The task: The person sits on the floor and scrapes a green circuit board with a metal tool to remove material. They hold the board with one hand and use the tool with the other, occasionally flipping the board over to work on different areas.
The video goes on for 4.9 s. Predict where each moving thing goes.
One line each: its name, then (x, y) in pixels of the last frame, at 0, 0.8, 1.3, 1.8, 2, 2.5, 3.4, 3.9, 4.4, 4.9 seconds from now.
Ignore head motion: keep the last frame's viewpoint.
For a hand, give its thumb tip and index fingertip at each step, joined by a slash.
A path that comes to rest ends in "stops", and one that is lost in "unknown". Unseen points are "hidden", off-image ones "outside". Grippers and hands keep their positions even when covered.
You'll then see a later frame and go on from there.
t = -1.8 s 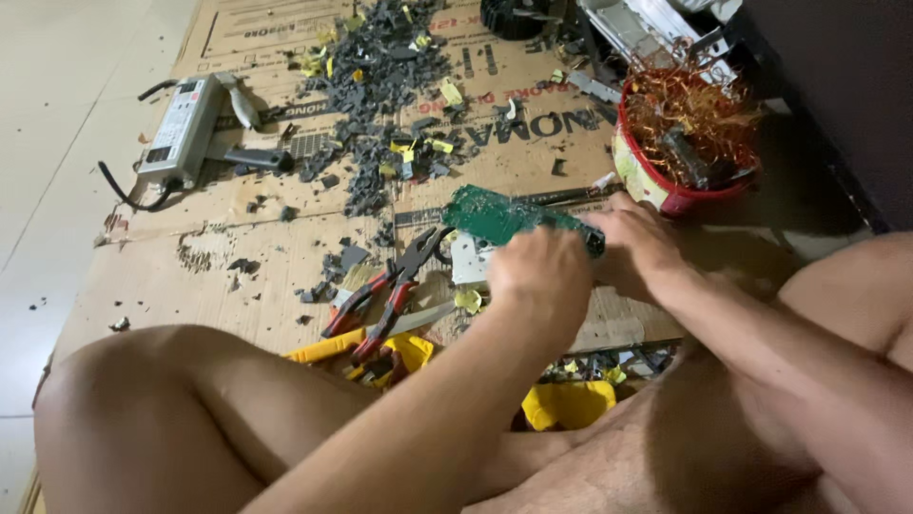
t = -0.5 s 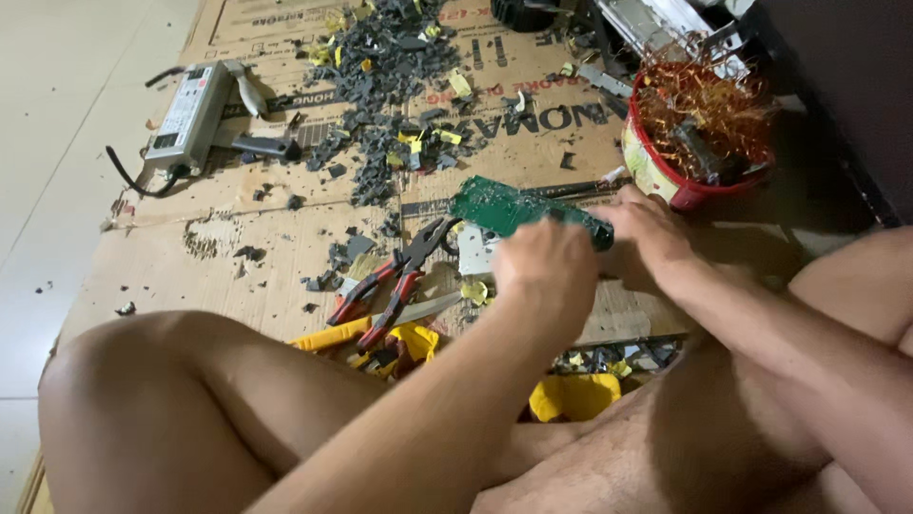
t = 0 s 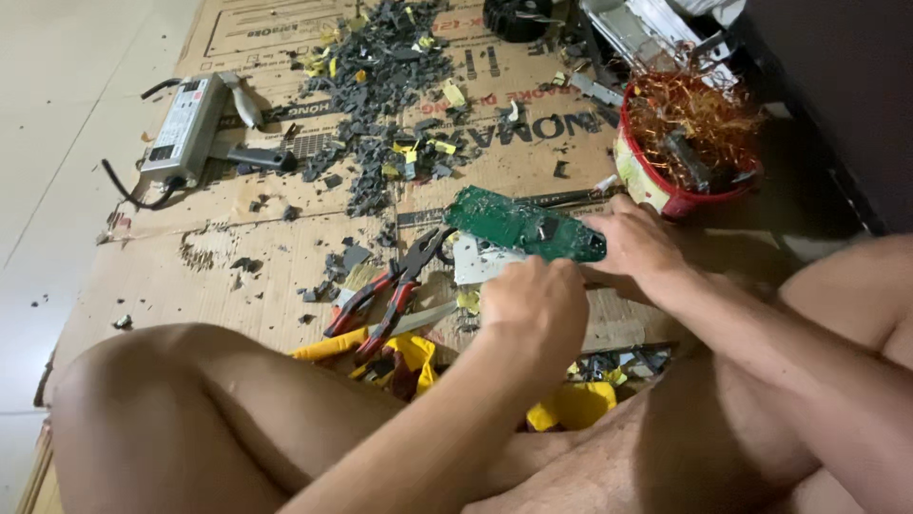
green circuit board: (525, 227) (548, 268) (553, 263) (549, 258) (551, 258) (549, 251) (554, 255) (550, 251) (546, 250) (551, 255)
thin metal scraping tool: (541, 237) (516, 265) (544, 258) (546, 258) (548, 259) (554, 259) (549, 252) (546, 258) stops
left hand: (567, 309)/(560, 324) (480, 307)/(499, 303) (520, 304)/(521, 302) (536, 312)/(528, 314) (536, 295)/(531, 290) (542, 272)/(545, 279) (523, 292)/(529, 303) (549, 298)/(531, 301) (539, 292)/(537, 297) (526, 304)/(526, 302)
right hand: (582, 268)/(582, 229) (556, 273)/(593, 206) (573, 278)/(572, 204) (572, 281)/(579, 207) (576, 276)/(580, 207) (580, 262)/(577, 202) (583, 270)/(582, 205) (570, 277)/(578, 205) stops

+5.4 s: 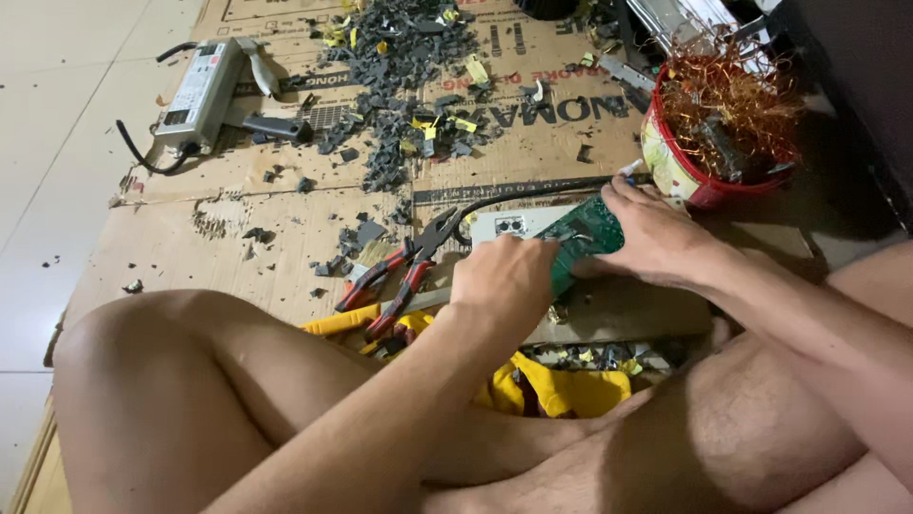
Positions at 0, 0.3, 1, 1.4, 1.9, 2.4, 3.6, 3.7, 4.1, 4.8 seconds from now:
green circuit board: (569, 250) (569, 247) (577, 233) (569, 230) (576, 244) (594, 241) (599, 245) (601, 244) (603, 244) (600, 233)
thin metal scraping tool: (562, 237) (566, 235) (580, 235) (575, 237) hidden hidden hidden hidden hidden (582, 240)
left hand: (531, 274)/(544, 273) (533, 264)/(535, 270) (556, 283)/(557, 289) (559, 260)/(559, 269) (542, 275)/(555, 272) (558, 277)/(558, 278) (557, 255)/(556, 262) (558, 258)/(556, 264) (566, 267)/(563, 266) (548, 265)/(553, 261)
right hand: (588, 260)/(602, 190) (605, 255)/(604, 189) (616, 241)/(609, 190) (596, 254)/(606, 191) (594, 194)/(611, 190) (559, 227)/(600, 218) (558, 218)/(584, 223) (563, 218)/(586, 226) (572, 216)/(585, 231) (662, 186)/(663, 199)

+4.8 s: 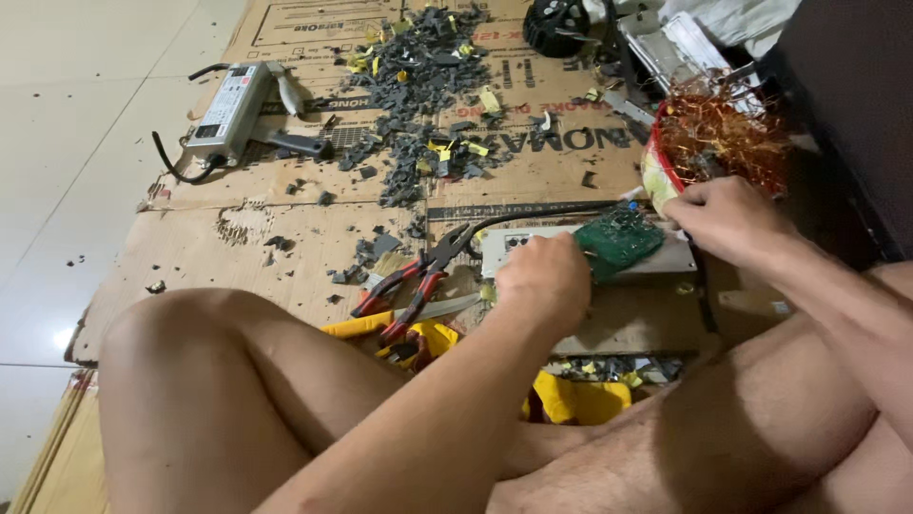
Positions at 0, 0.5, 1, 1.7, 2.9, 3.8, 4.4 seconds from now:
green circuit board: (608, 248) (592, 258) (586, 267) (601, 248) (584, 270) (588, 266) (605, 260)
left hand: (559, 277)/(563, 274) (544, 288)/(547, 299) (547, 258)/(568, 261) (580, 278)/(581, 288) (532, 270)/(553, 275) (554, 294)/(557, 301) (576, 278)/(575, 287)
right hand: (665, 208)/(666, 221) (611, 249)/(637, 212) (602, 261)/(633, 210) (610, 258)/(639, 188) (603, 265)/(621, 188) (597, 225)/(620, 254) (566, 253)/(619, 224)

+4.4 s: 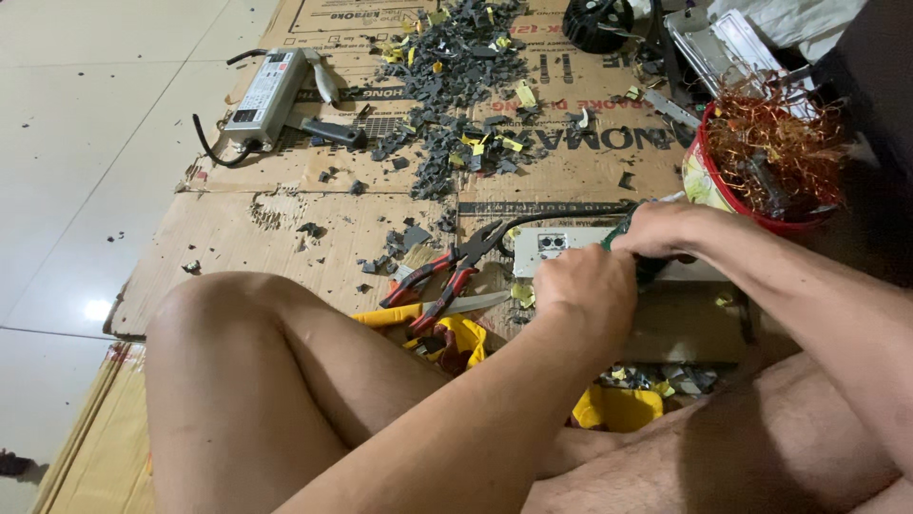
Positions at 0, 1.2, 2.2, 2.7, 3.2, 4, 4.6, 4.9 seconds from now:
green circuit board: (639, 264) (628, 267) (579, 257) (588, 258) (593, 259) (593, 248) stops
left hand: (608, 281)/(605, 290) (582, 297)/(583, 298) (591, 308)/(598, 312) (619, 311)/(611, 328) (606, 266)/(604, 281) (633, 276)/(623, 278) (631, 272)/(626, 284) (627, 282)/(623, 292)
right hand: (595, 255)/(651, 228) (685, 242)/(678, 180) (622, 284)/(638, 239) (649, 287)/(639, 240) (679, 255)/(647, 239) (675, 243)/(659, 243) (674, 246)/(657, 251) (678, 256)/(655, 254)

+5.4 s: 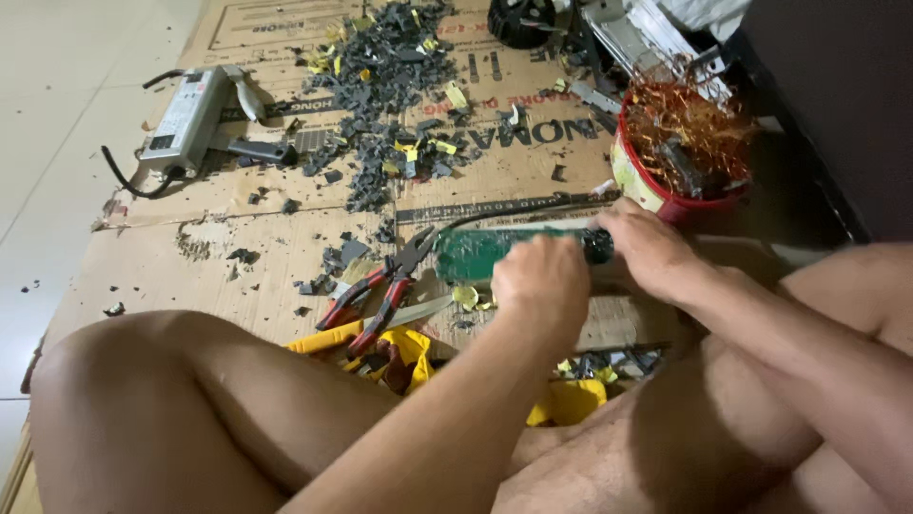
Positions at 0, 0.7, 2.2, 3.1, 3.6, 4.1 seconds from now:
left hand: (560, 291)/(553, 297) (567, 280)/(564, 299) (564, 309)/(561, 335) (565, 289)/(557, 300) (577, 291)/(581, 310) (556, 288)/(555, 295)
right hand: (603, 252)/(594, 241) (598, 272)/(595, 233) (600, 278)/(592, 228) (613, 271)/(598, 230) (609, 269)/(598, 229) (606, 266)/(598, 232)

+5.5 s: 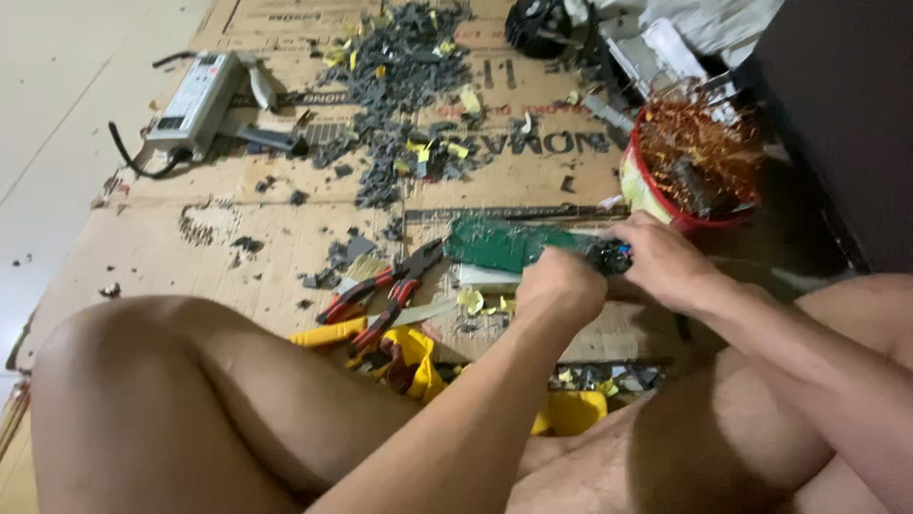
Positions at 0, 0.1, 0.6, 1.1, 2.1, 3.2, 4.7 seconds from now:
thin metal scraping tool: hidden hidden (584, 268) (584, 254) (589, 251) (591, 271) (549, 261)
left hand: (593, 278)/(592, 281) (595, 288)/(593, 283) (582, 278)/(586, 272) (585, 269)/(592, 264) (591, 272)/(598, 278) (591, 280)/(598, 288) (525, 289)/(551, 274)
right hand: (632, 272)/(608, 239) (620, 277)/(608, 238) (611, 283)/(603, 236) (623, 278)/(607, 237) (623, 278)/(606, 234) (621, 281)/(606, 239) (793, 100)/(805, 152)

